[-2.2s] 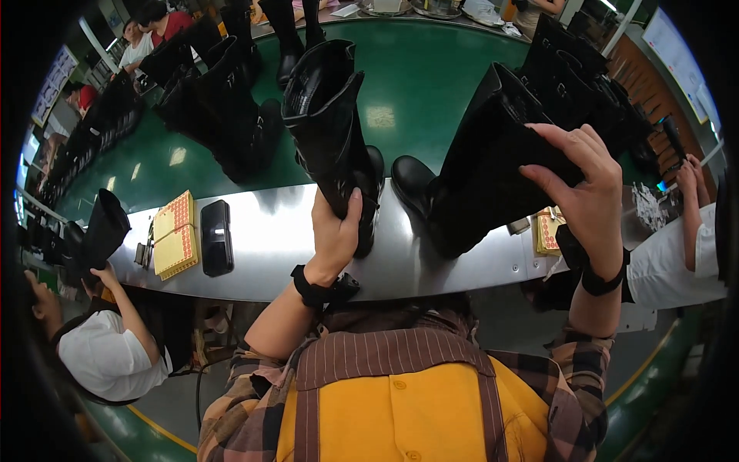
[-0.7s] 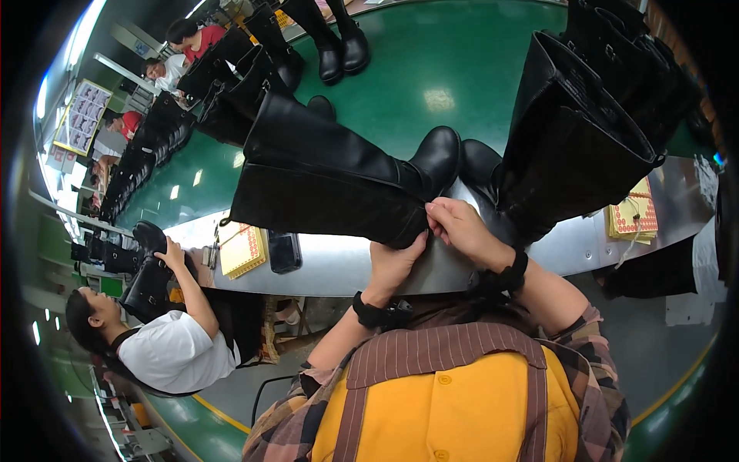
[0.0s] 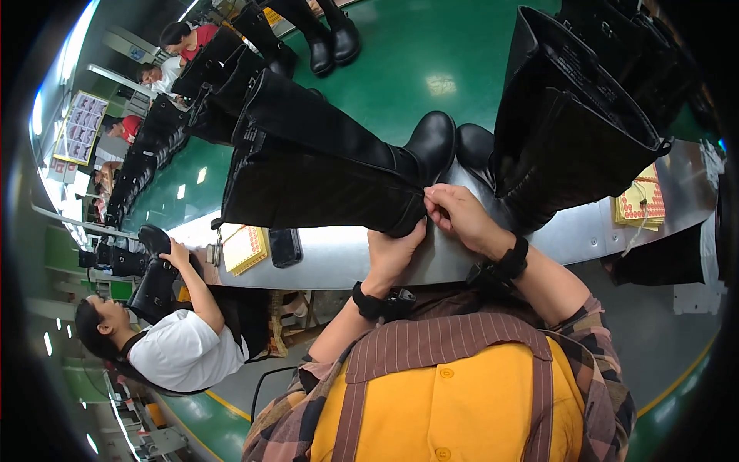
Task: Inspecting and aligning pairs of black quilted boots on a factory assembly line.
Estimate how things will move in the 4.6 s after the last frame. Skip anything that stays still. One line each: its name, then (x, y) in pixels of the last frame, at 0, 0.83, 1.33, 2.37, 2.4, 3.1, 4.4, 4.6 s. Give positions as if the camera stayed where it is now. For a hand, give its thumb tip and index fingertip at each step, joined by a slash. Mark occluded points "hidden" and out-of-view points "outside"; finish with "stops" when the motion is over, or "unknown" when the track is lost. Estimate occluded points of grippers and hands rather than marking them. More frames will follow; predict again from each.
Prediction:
black quilted boot: (329, 167) (336, 158) (337, 165) (369, 108) (367, 109) (362, 145) (346, 156) (346, 156)
black quilted boot: (554, 133) (554, 133) (554, 133) (554, 133) (554, 133) (554, 133) (565, 117) (581, 116)
left hand: (424, 219)/(419, 210) (431, 225)/(414, 213) (431, 228)/(417, 215) (355, 139)/(358, 112) (356, 141)/(356, 115) (430, 228)/(399, 197) (512, 203)/(508, 217) (520, 144)/(521, 184)
right hand: (423, 186)/(425, 208) (391, 165)/(398, 204) (362, 138)/(382, 195) (392, 137)/(399, 170) (391, 138)/(397, 171) (391, 108)/(397, 156) (523, 218)/(525, 195) (523, 214)/(528, 187)

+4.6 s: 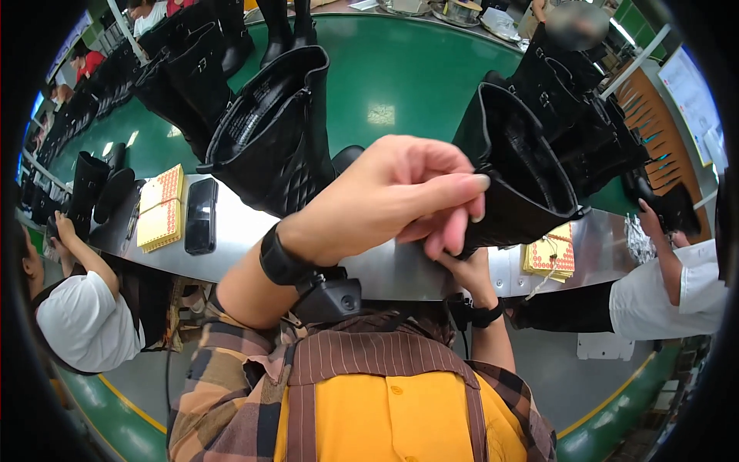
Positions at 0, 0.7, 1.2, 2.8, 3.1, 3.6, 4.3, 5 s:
black quilted boot: (283, 139) (287, 151) (288, 187) (280, 202) (287, 200) (284, 198) (265, 217) (270, 219)
black quilted boot: (514, 173) (472, 170) (478, 205) (501, 182) stops
left hand: (461, 183)/(453, 216) (340, 240)/(317, 205) (336, 220)/(350, 205) (367, 272)/(369, 244) (372, 281)/(375, 255) (372, 285)/(375, 254) (364, 283)/(367, 254) (357, 288)/(363, 256)
right hand: (437, 248)/(447, 225) (413, 247)/(423, 224) (440, 241)/(422, 220) (384, 245)/(385, 231) (389, 250)/(396, 239) (397, 266)/(405, 257) (381, 254)/(387, 243) (380, 259)/(389, 251)

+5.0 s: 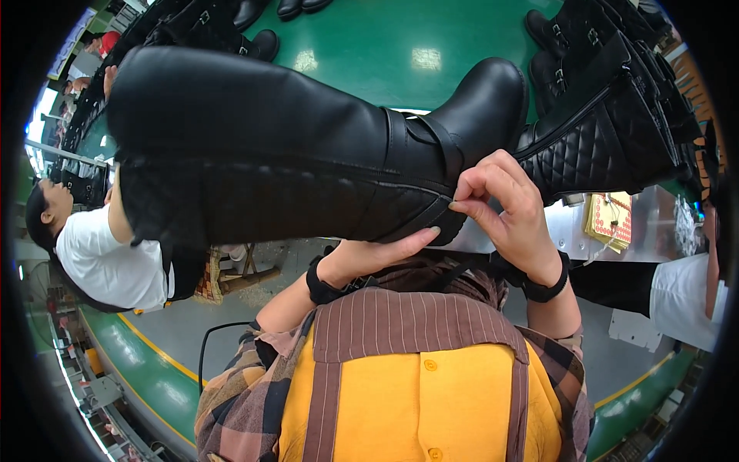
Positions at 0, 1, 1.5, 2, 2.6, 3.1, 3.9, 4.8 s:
black quilted boot: (323, 156) (310, 126) (319, 125) (259, 154) (487, 94) (398, 21) (406, 31) (519, 121)
black quilted boot: (595, 133) (595, 133) (579, 153) (404, 103) (554, 75) (486, 6) (482, 16) (554, 185)
left hand: (426, 237)/(433, 200) (405, 181)/(401, 156) (416, 170)/(414, 148) (419, 171)/(407, 132) (391, 91)/(429, 93) (367, 83)/(396, 76) (370, 81)/(398, 78) (429, 115)/(459, 118)
right hand: (455, 204)/(467, 195) (541, 223)/(568, 192) (509, 173)/(508, 155) (506, 112)/(477, 101) (494, 109)/(469, 105) (514, 107)/(485, 95) (510, 105)/(485, 97) (521, 165)/(517, 114)

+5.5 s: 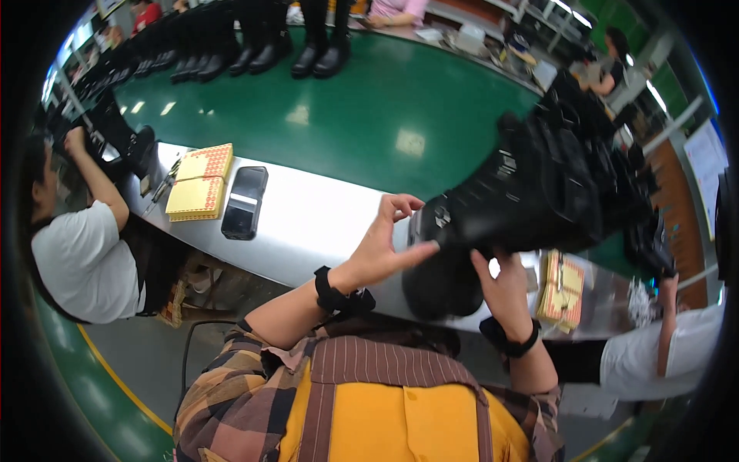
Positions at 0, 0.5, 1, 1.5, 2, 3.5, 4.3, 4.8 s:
black quilted boot: (508, 202) (484, 205) (514, 179) (401, 61) (385, 37) stops
black quilted boot: (450, 283) (517, 214) (537, 210) (449, 67) (415, 42) (409, 44) stops
left hand: (429, 250)/(410, 213) (426, 277)/(419, 238) (465, 248)/(458, 214) (417, 103)/(409, 93) (402, 85)/(387, 67) (423, 218)/(431, 227) stops
right hand: (474, 258)/(491, 242) (442, 305)/(489, 262) (429, 325)/(456, 285) (467, 303)/(475, 293) (464, 308)/(471, 296) (470, 296)/(472, 295) stops

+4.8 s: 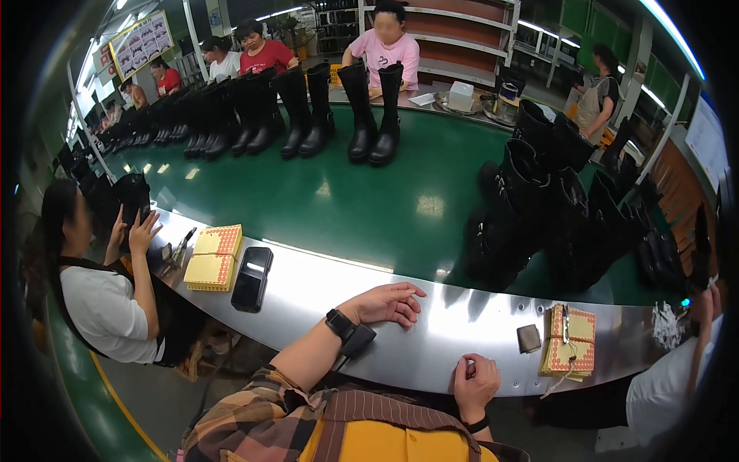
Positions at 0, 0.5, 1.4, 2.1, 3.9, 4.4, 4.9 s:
pair of black buckled boots: (520, 219) (520, 219) (520, 219) (520, 219) (489, 207) (305, 143) (296, 163)
left hand: (410, 291)/(423, 297) (406, 285)/(420, 296) (399, 282)/(408, 287) (399, 283)/(409, 288) (468, 198)/(457, 193) (317, 151)/(305, 152) (309, 187)/(291, 181)

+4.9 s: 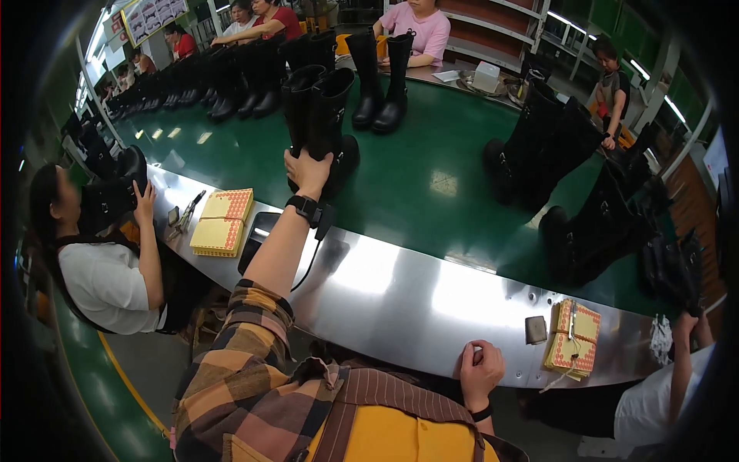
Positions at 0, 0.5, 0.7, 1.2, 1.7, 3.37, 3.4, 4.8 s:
pair of black buckled boots: (321, 127) (306, 122) stops
black quilted boot: (525, 144) (525, 144) (525, 144) (528, 151) (527, 155) (373, 208) (373, 208) (409, 240)
black quilted boot: (560, 156) (560, 156) (560, 156) (555, 171) (557, 200) (551, 298) (550, 298) (577, 320)
left hand: (331, 153)/(312, 146) (401, 248)/(407, 249) (395, 248)/(402, 248) (400, 254)/(405, 256) (423, 254)/(420, 239) (391, 299)/(389, 282) (390, 300)/(388, 282) (437, 198)/(409, 197)
right hand: (474, 346)/(475, 348) (545, 225)/(555, 193) (548, 139)/(562, 99) (564, 127)/(587, 125) (594, 113)/(606, 106) (486, 345)/(500, 334) (483, 347)/(500, 335) (424, 232)/(431, 237)

